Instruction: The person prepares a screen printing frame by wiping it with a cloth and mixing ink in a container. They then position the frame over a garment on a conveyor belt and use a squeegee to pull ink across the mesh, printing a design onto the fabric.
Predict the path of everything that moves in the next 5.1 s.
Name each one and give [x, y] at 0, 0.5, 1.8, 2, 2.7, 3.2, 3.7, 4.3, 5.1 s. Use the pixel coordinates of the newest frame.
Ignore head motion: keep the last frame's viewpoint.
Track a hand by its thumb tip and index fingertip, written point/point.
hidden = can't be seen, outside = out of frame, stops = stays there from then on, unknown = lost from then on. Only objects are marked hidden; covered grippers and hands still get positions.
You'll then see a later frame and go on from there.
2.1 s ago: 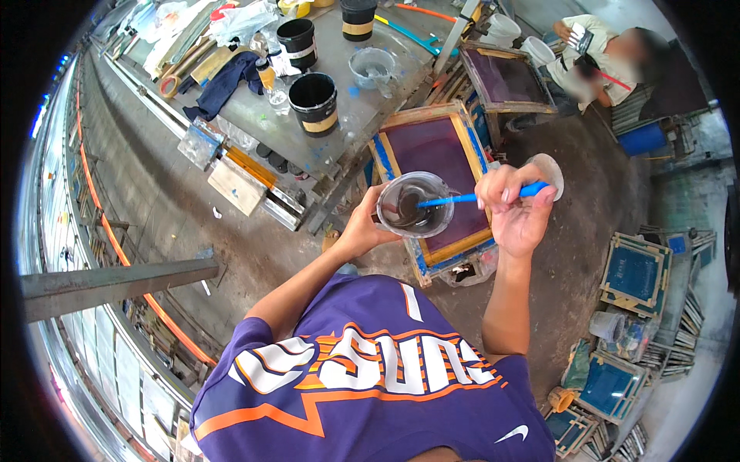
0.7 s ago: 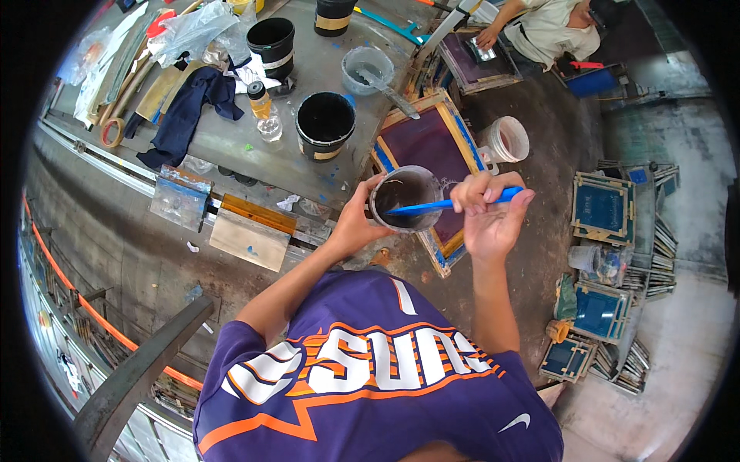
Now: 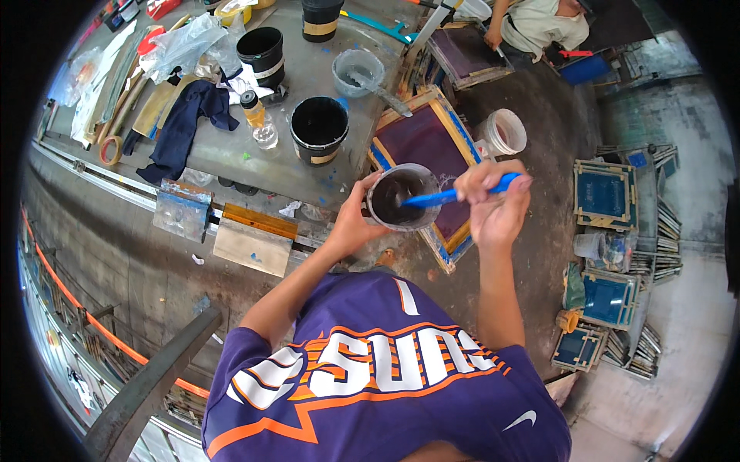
clear plastic ink cup: [404, 198] [404, 197] [402, 201] [394, 191] [339, 218] [244, 216] [201, 231] [197, 238] [195, 213]
blue plastic spatula: [456, 193] [461, 186] [454, 204] [483, 193] [389, 154] [243, 143] [172, 167] [166, 183] [167, 156]
left hand: [397, 227]/[381, 173] [395, 228]/[378, 175] [393, 228]/[377, 173] [390, 225]/[371, 169] [342, 255]/[320, 196] [271, 251]/[223, 214] [232, 256]/[185, 233] [222, 259]/[180, 241] [223, 231]/[176, 216]
right hand: [542, 179]/[500, 176] [546, 205]/[498, 193] [533, 200]/[518, 197] [580, 213]/[566, 206] [464, 95]/[407, 86] [332, 166]/[359, 132] [324, 169]/[364, 130] [358, 219]/[385, 182] [370, 143]/[382, 109]

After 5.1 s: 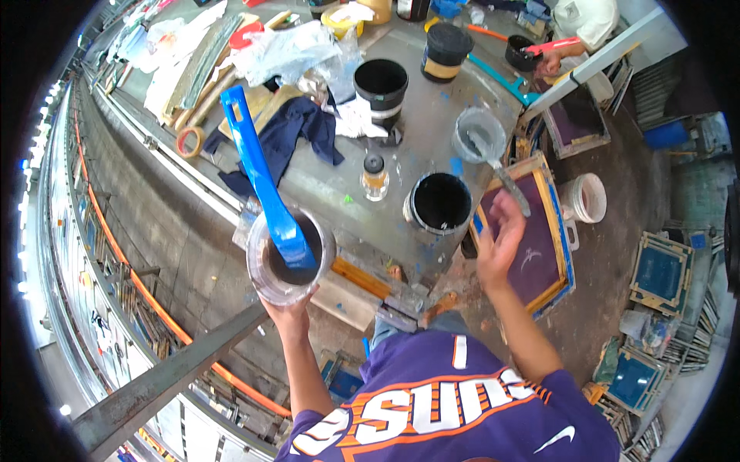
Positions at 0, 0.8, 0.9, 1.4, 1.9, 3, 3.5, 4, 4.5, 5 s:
clear plastic ink cup: [289, 255] [293, 261] [293, 261] [290, 263] [294, 273] [311, 271] [360, 261] [405, 267] [380, 255] [331, 256]
blue plastic spatula: [265, 185] [266, 191] [266, 192] [267, 195] [273, 208] [294, 208] [361, 197] [432, 200] [389, 189] [319, 192]
open black ink tub with tan label: [438, 204] [439, 165] [441, 161] [484, 121] [513, 85] stops
small clear bottle with yellow label: [373, 178] [373, 178] [373, 178] [373, 178] [373, 178] [378, 173] [437, 276] [452, 309] [457, 268] [411, 132]
left hand: [318, 283]/[266, 250] [319, 293]/[269, 263] [319, 293]/[269, 262] [317, 295]/[268, 264] [321, 303]/[270, 274] [338, 300]/[288, 277] [380, 293]/[331, 261] [417, 298]/[376, 253] [397, 289]/[354, 254] [354, 287]/[302, 257]
right hand: [483, 228]/[504, 198] [425, 192]/[466, 148] [427, 188]/[470, 142] [472, 144]/[497, 117] [496, 92]/[523, 82] [374, 196]/[374, 155] [470, 302]/[470, 241] [489, 317]/[483, 284] [476, 297]/[466, 245] [396, 147]/[418, 122]

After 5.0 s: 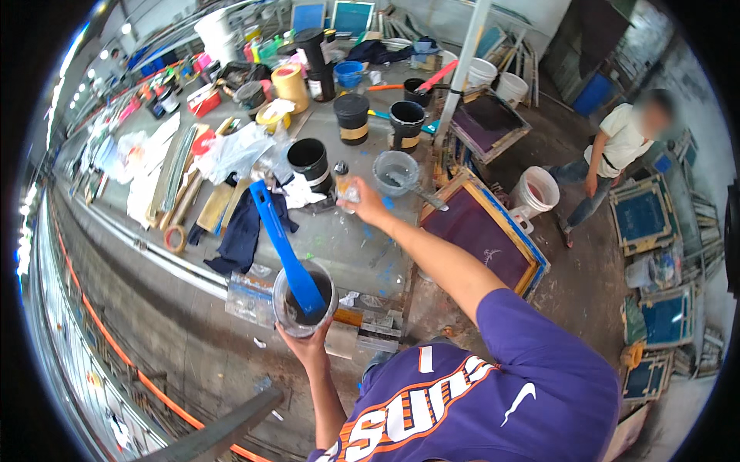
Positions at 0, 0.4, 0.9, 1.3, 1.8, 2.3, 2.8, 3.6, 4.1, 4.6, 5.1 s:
clear plastic ink cup: [305, 298] [328, 291] [397, 283] [412, 274] [409, 276] [412, 276] [431, 260] [452, 266] [444, 272] [435, 268] [434, 271]
blue plastic spatula: [283, 248] [316, 238] [430, 247] [482, 251] [466, 258] [450, 268] [477, 239] [496, 236] [495, 243] [487, 242] [474, 252]
left hand: [330, 319]/[283, 306] [350, 320]/[301, 295] [408, 313]/[378, 276] [419, 303]/[391, 270] [417, 305]/[385, 268] [418, 304]/[387, 264] [436, 291]/[404, 247] [453, 297]/[427, 250] [445, 304]/[419, 257] [439, 302]/[411, 256] [439, 303]/[409, 256]
right hand: [337, 204]/[350, 180] [355, 219]/[371, 192] [440, 201]/[408, 223] [542, 247]/[479, 252] [537, 242]/[473, 266] [524, 247]/[472, 275] [533, 187]/[503, 209] [576, 205]/[532, 223] [569, 212]/[523, 232] [554, 205]/[508, 228] [545, 204]/[501, 234]

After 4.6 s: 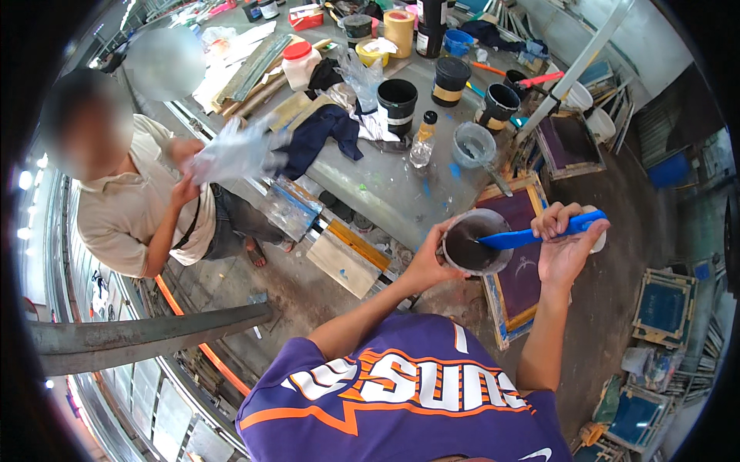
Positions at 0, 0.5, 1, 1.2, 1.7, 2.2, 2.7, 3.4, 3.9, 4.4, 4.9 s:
clear plastic ink cup: [476, 243] [475, 246] [484, 259] [498, 267] [538, 317] [556, 354] [564, 326] [567, 310] [575, 308] [578, 300] [584, 289]
blue plastic spatula: [540, 232] [524, 236] [542, 250] [563, 264] [592, 334] [604, 382] [616, 345] [623, 311] [633, 313] [633, 294] [631, 294]
left hand: [467, 277]/[459, 223] [467, 277]/[456, 222] [472, 284]/[466, 227] [482, 291]/[482, 236] [522, 340]/[531, 293] [546, 376]/[551, 339] [560, 350]/[556, 313] [568, 331]/[554, 302] [578, 328]/[563, 305] [580, 321]/[567, 294] [583, 311]/[573, 280]
right hand: [611, 224]/[563, 229] [603, 221]/[554, 231] [619, 264]/[577, 255] [628, 265]/[589, 264] [639, 338]/[611, 331] [632, 386]/[601, 385] [646, 337]/[616, 345] [650, 298]/[619, 307] [656, 297]/[628, 307] [660, 272]/[636, 283] [655, 270]/[635, 282]

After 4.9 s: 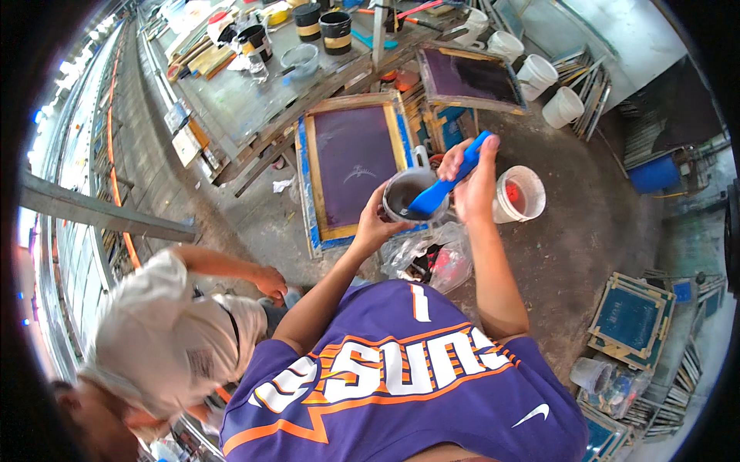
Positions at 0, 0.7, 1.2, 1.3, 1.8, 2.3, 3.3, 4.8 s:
clear plastic ink cup: [414, 196] [406, 199] [389, 201] [380, 203] [382, 193] [380, 191] [362, 209] [335, 196]
blue plastic spatula: [451, 178] [460, 174] [411, 159] [395, 176] [416, 146] [433, 156] [414, 177] [419, 172]
left hand: [413, 227]/[394, 181] [403, 232]/[387, 188] [389, 232]/[368, 187] [385, 231]/[365, 187] [385, 222]/[363, 184] [383, 221]/[360, 182] [356, 228]/[344, 198] [324, 215]/[317, 184]
right hand: [498, 139]/[463, 162] [519, 154]/[473, 171] [464, 135]/[414, 157] [434, 148]/[398, 182] [452, 105]/[418, 130] [492, 124]/[449, 141] [463, 154]/[429, 165] [450, 145]/[424, 162]

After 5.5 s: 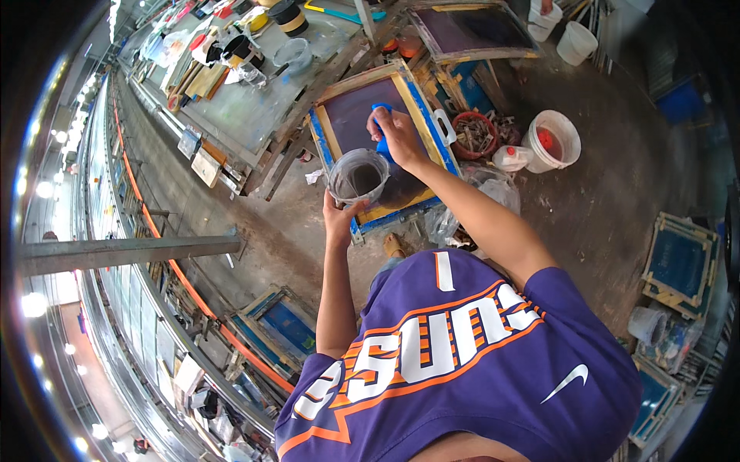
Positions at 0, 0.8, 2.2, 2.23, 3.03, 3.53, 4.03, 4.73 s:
clear plastic ink cup: [358, 178] [369, 176] [251, 121] [254, 115] [250, 116] [250, 116] [250, 116] hidden
blue plastic spatula: [382, 129] [371, 142] [248, 93] [252, 87] [247, 90] [247, 90] [247, 90] hidden
wooden squeegee with orange blade: [208, 163] [208, 163] [208, 163] [208, 163] [196, 193] [338, 207] [372, 211] [197, 286]
purple mesh screen frame with blue tape: [377, 144] [377, 144] [377, 144] [377, 144] [377, 144] [384, 148] [428, 169] [227, 183]
left hand: [367, 203]/[344, 178] [380, 199]/[354, 176] [269, 134]/[239, 141] [264, 135]/[239, 141] [206, 208]/[214, 201] [332, 213]/[350, 216] [363, 217]/[377, 221] [199, 296]/[214, 283]
right hand: [378, 107]/[375, 132] [407, 91]/[381, 105] [485, 270]/[487, 277] [485, 270]/[488, 277] [491, 189]/[495, 189] [462, 164]/[465, 171] [512, 204]/[501, 203] [360, 165]/[348, 172]

